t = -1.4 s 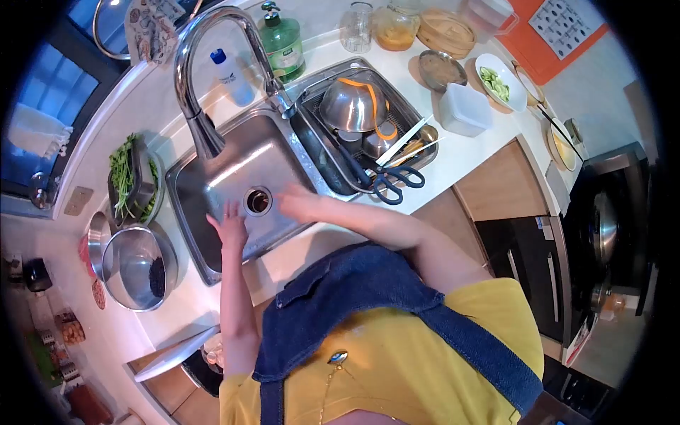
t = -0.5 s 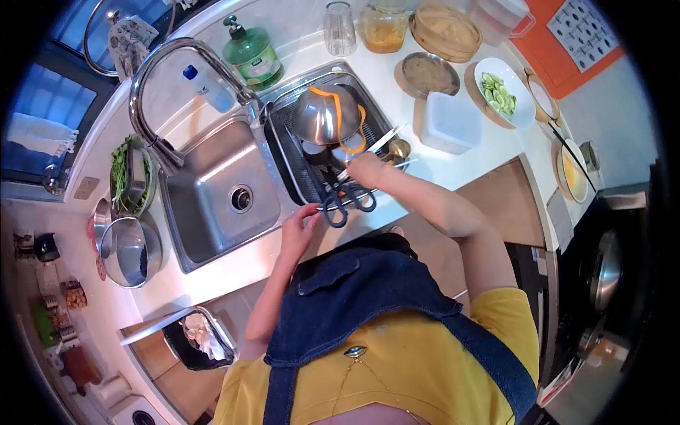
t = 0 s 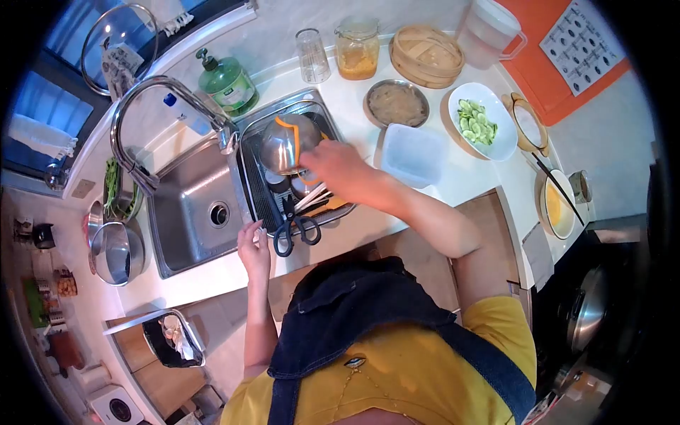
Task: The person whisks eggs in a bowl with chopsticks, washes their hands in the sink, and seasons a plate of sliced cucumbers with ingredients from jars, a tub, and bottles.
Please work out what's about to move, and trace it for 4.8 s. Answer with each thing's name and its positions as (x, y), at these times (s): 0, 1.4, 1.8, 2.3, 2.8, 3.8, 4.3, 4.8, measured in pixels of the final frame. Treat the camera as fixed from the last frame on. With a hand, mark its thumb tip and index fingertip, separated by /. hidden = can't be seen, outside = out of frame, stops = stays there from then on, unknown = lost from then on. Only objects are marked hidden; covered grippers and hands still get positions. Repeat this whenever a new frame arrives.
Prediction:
left hand: (264, 232)/(260, 223) (354, 133)/(352, 126) (357, 66)/(328, 56) (373, 41)/(353, 15) (373, 42)/(357, 17) (374, 45)/(358, 16) (357, 29)/(327, 18) (365, 37)/(342, 20)
right hand: (319, 170)/(311, 167) (480, 128)/(471, 121) (389, 44)/(387, 43) (373, 15)/(376, 32) (374, 21)/(377, 35) (412, 29)/(405, 36) (382, 31)/(371, 39) (387, 30)/(371, 30)

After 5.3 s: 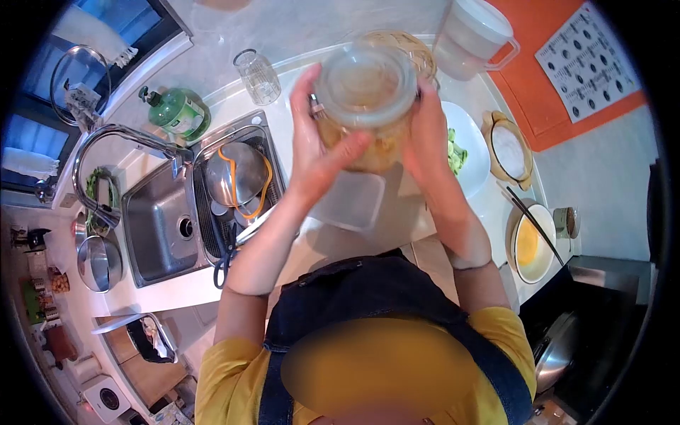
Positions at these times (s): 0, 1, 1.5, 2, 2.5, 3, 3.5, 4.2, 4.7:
long gold spoon: (427, 158) (427, 158) (427, 158) (427, 158) (451, 169) (500, 142) (444, 191) (432, 203) (434, 205)
glass clip-top jar: (364, 106) (376, 215) (405, 190) (405, 180) (406, 182) (397, 179) (395, 178) (421, 204) (440, 210)
white plate of sliced cucumbers: (463, 152) (463, 152) (463, 152) (447, 145) stops
left hand: (368, 135)/(312, 73) (386, 247)/(348, 204) (411, 214)/(377, 160) (402, 206)/(384, 145) (404, 180)/(386, 141) (333, 178)/(337, 147) (360, 163)/(355, 150) (396, 182)/(390, 169) (436, 182)/(424, 170)
right hand: (420, 79)/(396, 68) (417, 189)/(397, 183) (461, 205)/(458, 199) (476, 174)/(473, 170) (476, 187)/(463, 186) (532, 161)/(523, 157) (463, 207)/(466, 197) (448, 215)/(453, 211) (460, 215)/(465, 210)

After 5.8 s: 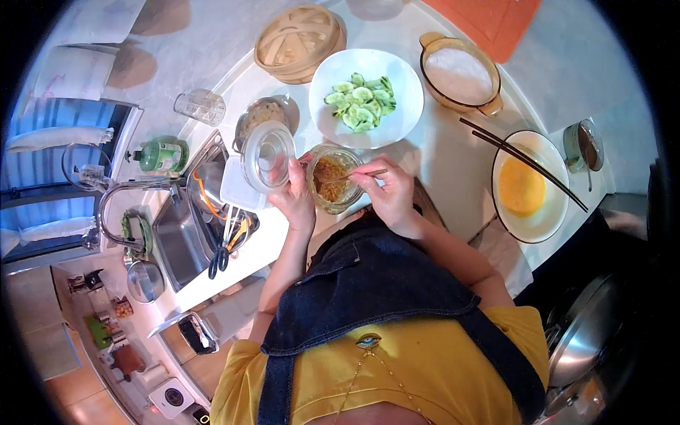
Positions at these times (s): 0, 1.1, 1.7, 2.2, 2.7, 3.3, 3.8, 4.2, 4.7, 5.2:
long gold spoon: (353, 176) (343, 178) (334, 189) (332, 191) (363, 164) (384, 90) (368, 95) (367, 102) (402, 89) (388, 111)
glass clip-top jar: (334, 178) (305, 188) (314, 184) (315, 178) (309, 175) (310, 169) (307, 171) (306, 172) (304, 173) (287, 184)
left hand: (291, 160)/(287, 152) (256, 182)/(255, 174) (268, 173)/(262, 163) (271, 165)/(266, 158) (260, 164)/(257, 157) (257, 164)/(261, 158) (255, 163)/(271, 164) (255, 163)/(269, 161) (251, 166)/(250, 154) (282, 213)/(275, 164)
right hand: (353, 178)/(357, 175) (358, 172)/(361, 167) (349, 212)/(350, 206) (352, 213)/(354, 203) (400, 169)/(400, 167) (406, 102)/(410, 95) (379, 125)/(374, 120) (381, 131)/(374, 130) (424, 105)/(426, 101) (410, 147)/(396, 140)

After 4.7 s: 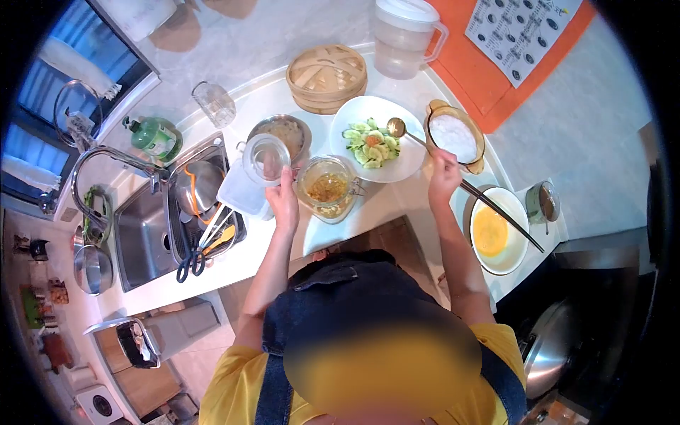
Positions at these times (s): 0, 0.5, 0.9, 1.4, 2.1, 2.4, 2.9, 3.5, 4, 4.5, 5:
long gold spoon: (416, 139) (400, 154) (404, 162) stops
glass clip-top jar: (327, 187) (327, 188) (335, 195) (334, 198) (317, 224) (317, 222) stops
left hand: (282, 167)/(277, 158) (316, 214)/(320, 168) (352, 153)/(341, 160) (336, 156)/(327, 161) (329, 197)/(331, 196) (326, 192)/(324, 192) (328, 190)/(329, 187) (328, 195)/(330, 187) (325, 191)/(329, 181) (321, 192)/(322, 192) (314, 191)/(319, 188)
right hand: (437, 153)/(439, 151) (417, 185)/(410, 177) (375, 183)/(362, 199) (354, 174)/(356, 184) (340, 182)/(339, 185) (338, 202)/(332, 190) (346, 177)/(339, 181) (342, 196)/(338, 190) (340, 193)/(339, 186) (332, 179)/(332, 178) (329, 168)/(332, 176)

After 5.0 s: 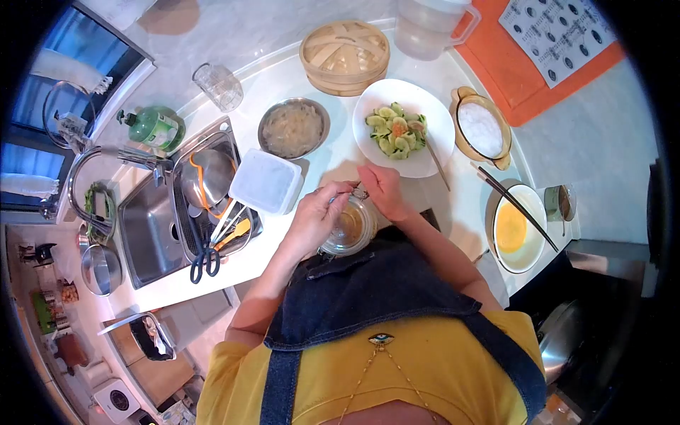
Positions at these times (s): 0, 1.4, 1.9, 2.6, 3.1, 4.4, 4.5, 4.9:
glass clip-top jar: (345, 224) (340, 216) (336, 211) (324, 194) (436, 47) (479, 75) stops
right hand: (360, 168)/(361, 174) (368, 165)/(364, 185) (369, 195)/(364, 201) (345, 232)/(338, 162) (457, 81)/(465, 29) (486, 83)/(487, 71) (487, 84)/(491, 76) (514, 119)/(512, 114)

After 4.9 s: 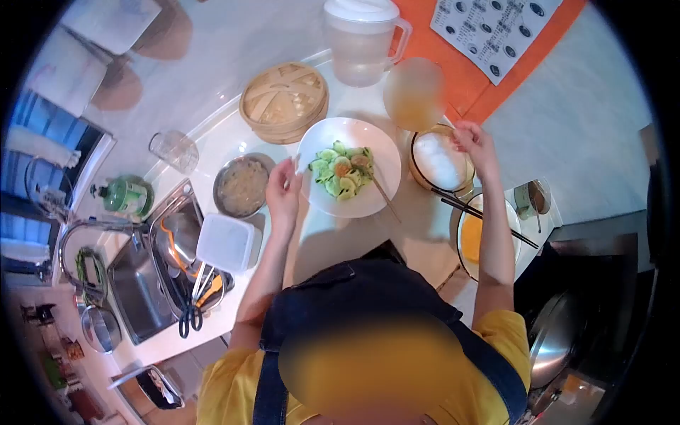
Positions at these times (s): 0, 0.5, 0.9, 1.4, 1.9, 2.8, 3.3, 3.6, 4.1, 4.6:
long gold spoon: (379, 188) (379, 188) (363, 213) (348, 253) (348, 253) (348, 253) (348, 253) (348, 253) hidden hidden
white plate of sliced cucumbers: (348, 167) (347, 166) (335, 189) (330, 210) (343, 213) stops
gray dishcloth: (463, 302) (463, 302) (463, 302) (463, 302) (463, 302) (467, 321) (469, 330) (472, 337) stops
left hand: (303, 176)/(290, 160) (332, 204)/(327, 193) (313, 230)/(309, 216) (288, 231)/(295, 229) (287, 229)/(308, 230) (464, 300)/(462, 291) (466, 329)/(479, 311) (467, 332)/(475, 313) outside outside
right hand: (456, 131)/(455, 125) (393, 216)/(382, 207) (376, 241)/(367, 236) (389, 274)/(389, 265) (453, 320)/(457, 312) (476, 336)/(480, 330) (461, 370)/(467, 361) outside/(516, 424) unknown

